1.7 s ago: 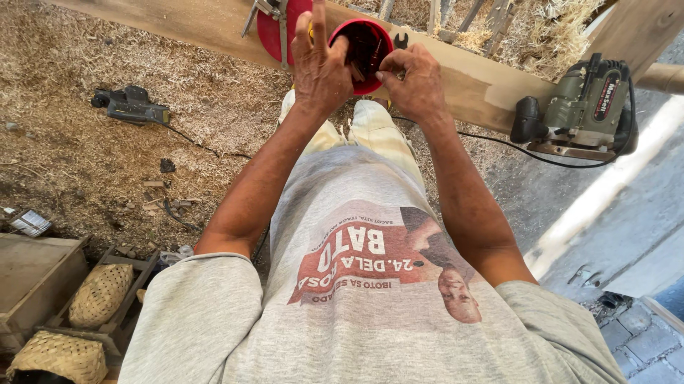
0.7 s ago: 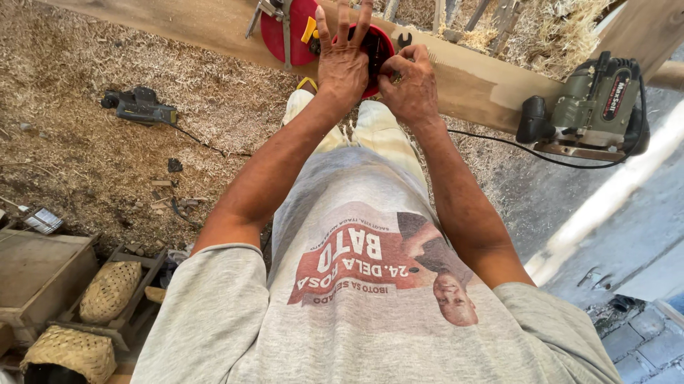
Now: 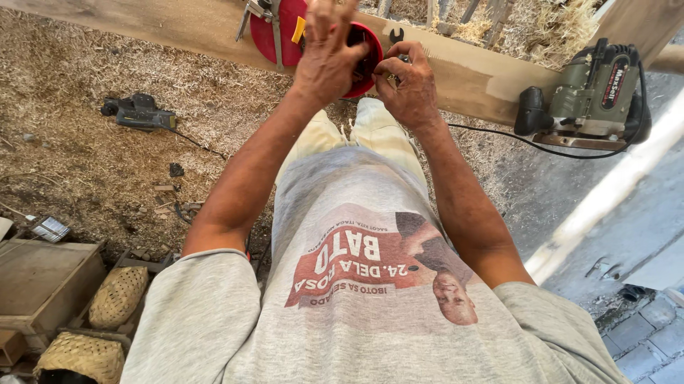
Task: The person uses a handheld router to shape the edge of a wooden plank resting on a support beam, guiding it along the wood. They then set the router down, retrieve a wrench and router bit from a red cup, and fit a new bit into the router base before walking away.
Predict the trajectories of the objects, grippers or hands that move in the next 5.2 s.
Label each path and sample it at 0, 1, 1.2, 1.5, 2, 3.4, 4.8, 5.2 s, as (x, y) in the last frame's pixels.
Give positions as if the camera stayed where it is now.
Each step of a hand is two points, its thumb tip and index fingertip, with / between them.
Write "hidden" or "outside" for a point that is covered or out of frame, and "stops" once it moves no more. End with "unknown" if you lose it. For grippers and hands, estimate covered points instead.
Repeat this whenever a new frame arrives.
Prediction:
small metal router bit: hidden hidden hidden hidden hidden (329, 21) (400, 37) (408, 48)
left hand: (352, 62)/(359, 53) (335, 50)/(330, 50) (357, 61)/(352, 61) (355, 62)/(346, 56) (359, 58)/(351, 61) (326, 23)/(322, 19) (392, 37)/(395, 45) (396, 41)/(401, 46)
right hand: (377, 77)/(378, 70) (378, 79)/(380, 74) (379, 81)/(382, 74) (376, 79)/(377, 73) (376, 78)/(378, 73) (376, 67)/(383, 56) (406, 42)/(402, 10) (419, 52)/(408, 16)

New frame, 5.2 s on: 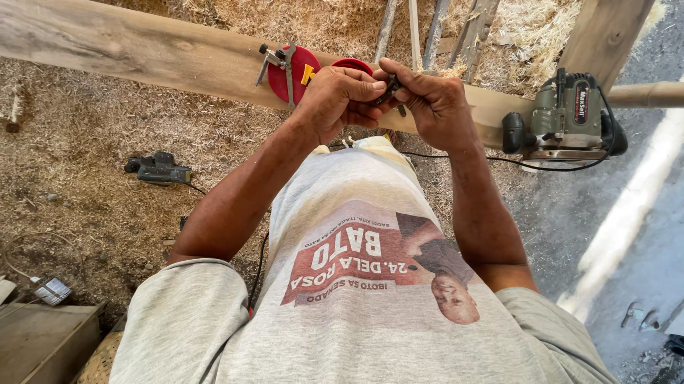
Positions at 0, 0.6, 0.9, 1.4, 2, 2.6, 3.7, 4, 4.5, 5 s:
green-grey plunge router with black base: (564, 119) (564, 119) (564, 119) (564, 119) (564, 119) (564, 119) (564, 119) (564, 119) (564, 119) (570, 134)
small metal router bit: (388, 87) (389, 83) (427, 53) hidden hidden hidden hidden hidden hidden hidden
left hand: (379, 83)/(383, 87) (384, 88)/(386, 100) (350, 77)/(346, 104) (326, 92)/(335, 105) (325, 91)/(332, 104) (330, 93)/(325, 94) (343, 110)/(338, 93) (382, 122)/(383, 113) (498, 168)/(506, 156) (519, 165)/(532, 150)
right hand: (397, 89)/(385, 62) (386, 94)/(384, 72) (446, 37)/(435, 39) (367, 103)/(363, 99) (355, 106)/(359, 100) (352, 113)/(355, 117) (390, 76)/(389, 76) (415, 134)/(406, 120) (527, 185)/(522, 182) (521, 160)/(520, 162)

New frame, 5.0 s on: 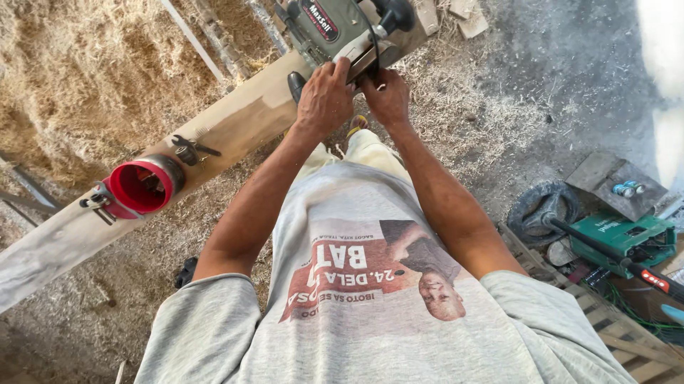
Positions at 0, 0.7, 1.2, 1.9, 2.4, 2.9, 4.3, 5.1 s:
green-grey plunge router with black base: (342, 32) (347, 29) (320, 28) (270, 36) (296, 43) (311, 68) (307, 56) (305, 52)
left hand: (351, 90)/(345, 68) (364, 80)/(349, 65) (293, 19)/(292, 23) (246, 46)/(255, 45) (274, 56)/(280, 53) (289, 87)/(291, 84) (296, 66)/(279, 54) (295, 66)/(273, 55)
right hand: (360, 78)/(368, 77) (368, 83)/(372, 79) (329, 57)/(319, 48) (311, 66)/(308, 65) (333, 76)/(326, 52) (344, 95)/(341, 87) (329, 77)/(325, 54) (330, 81)/(324, 70)

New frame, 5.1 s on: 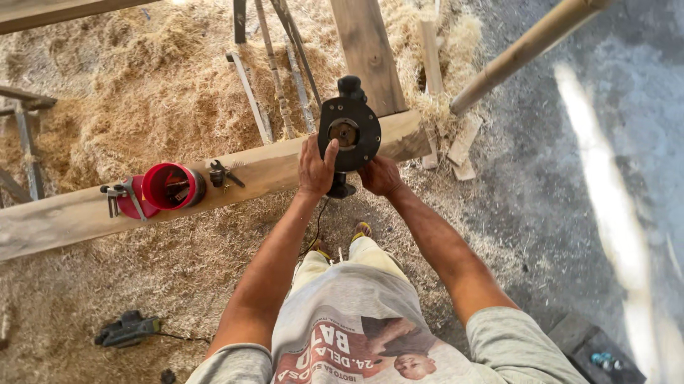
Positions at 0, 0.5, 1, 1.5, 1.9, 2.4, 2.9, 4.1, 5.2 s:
flat silver wrench: (135, 199) (135, 199) (135, 199) (135, 199) (135, 199) (135, 199) (135, 199) (141, 201) (423, 132)
left hand: (335, 143)/(320, 134) (331, 140)/(320, 135) (322, 123)/(319, 124) (333, 130)/(331, 132) (344, 131)/(347, 132) (349, 123)/(347, 121) (260, 163)/(254, 159) (154, 211)/(150, 222) (330, 134)/(328, 142)
right hand: (356, 164)/(354, 155) (352, 161)/(352, 155) (347, 151)/(348, 168) (389, 158)/(392, 154) (357, 129)/(359, 123) (356, 134)/(357, 123) (360, 129)/(361, 126) (237, 190)/(225, 185) (420, 165)/(409, 169)

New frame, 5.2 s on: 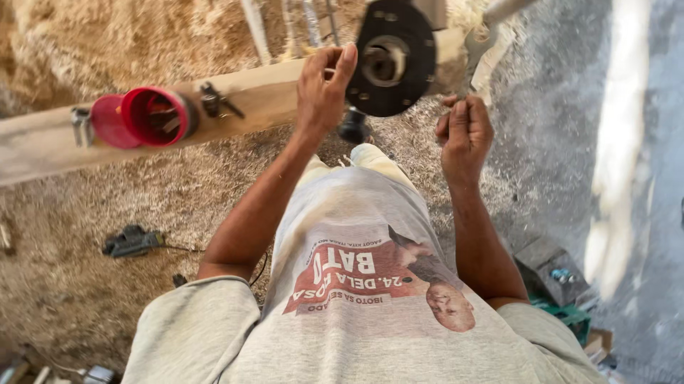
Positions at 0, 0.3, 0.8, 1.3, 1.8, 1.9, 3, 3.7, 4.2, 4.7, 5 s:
flat silver wrench: (473, 62) (408, 119) hidden hidden hidden hidden hidden hidden hidden hidden hidden
left hand: (355, 54)/(348, 61) (352, 61)/(353, 56) (359, 60)/(352, 67) (362, 65)/(355, 73) (361, 66)/(355, 74) (360, 66)/(354, 75) (357, 67)/(353, 78) (360, 67)/(356, 73) (356, 67)/(355, 77) stops
right hand: (460, 102)/(445, 105) (417, 133)/(411, 146) (387, 122)/(380, 132) (372, 127)/(364, 132) (369, 130)/(362, 139) (368, 131)/(361, 139) (367, 125)/(360, 135) (416, 108)/(408, 111) (389, 128)/(380, 134) (400, 119)/(389, 116) (395, 122)/(385, 121)

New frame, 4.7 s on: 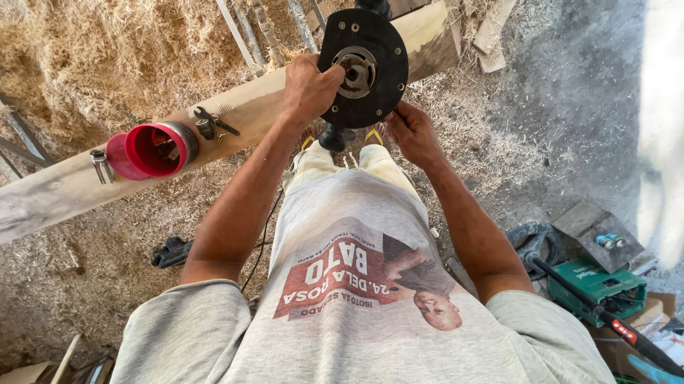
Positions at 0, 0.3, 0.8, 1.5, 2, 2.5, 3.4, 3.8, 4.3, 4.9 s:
left hand: (334, 69)/(335, 77) (333, 72)/(336, 81) (338, 72)/(337, 78) (347, 75)/(338, 82) (343, 78)/(335, 85) (341, 78)/(337, 84) (347, 70)/(341, 77) (352, 77)/(356, 60) (354, 68)/(353, 58) (340, 29)/(354, 39)
right hand: (389, 113)/(378, 110) (384, 117)/(375, 116) (391, 114)/(383, 117) (399, 113)/(411, 126) (394, 115)/(406, 125) (392, 75)/(390, 111) (433, 54)/(448, 73) (403, 55)/(408, 62) (423, 37)/(435, 40) (388, 62)/(391, 54)

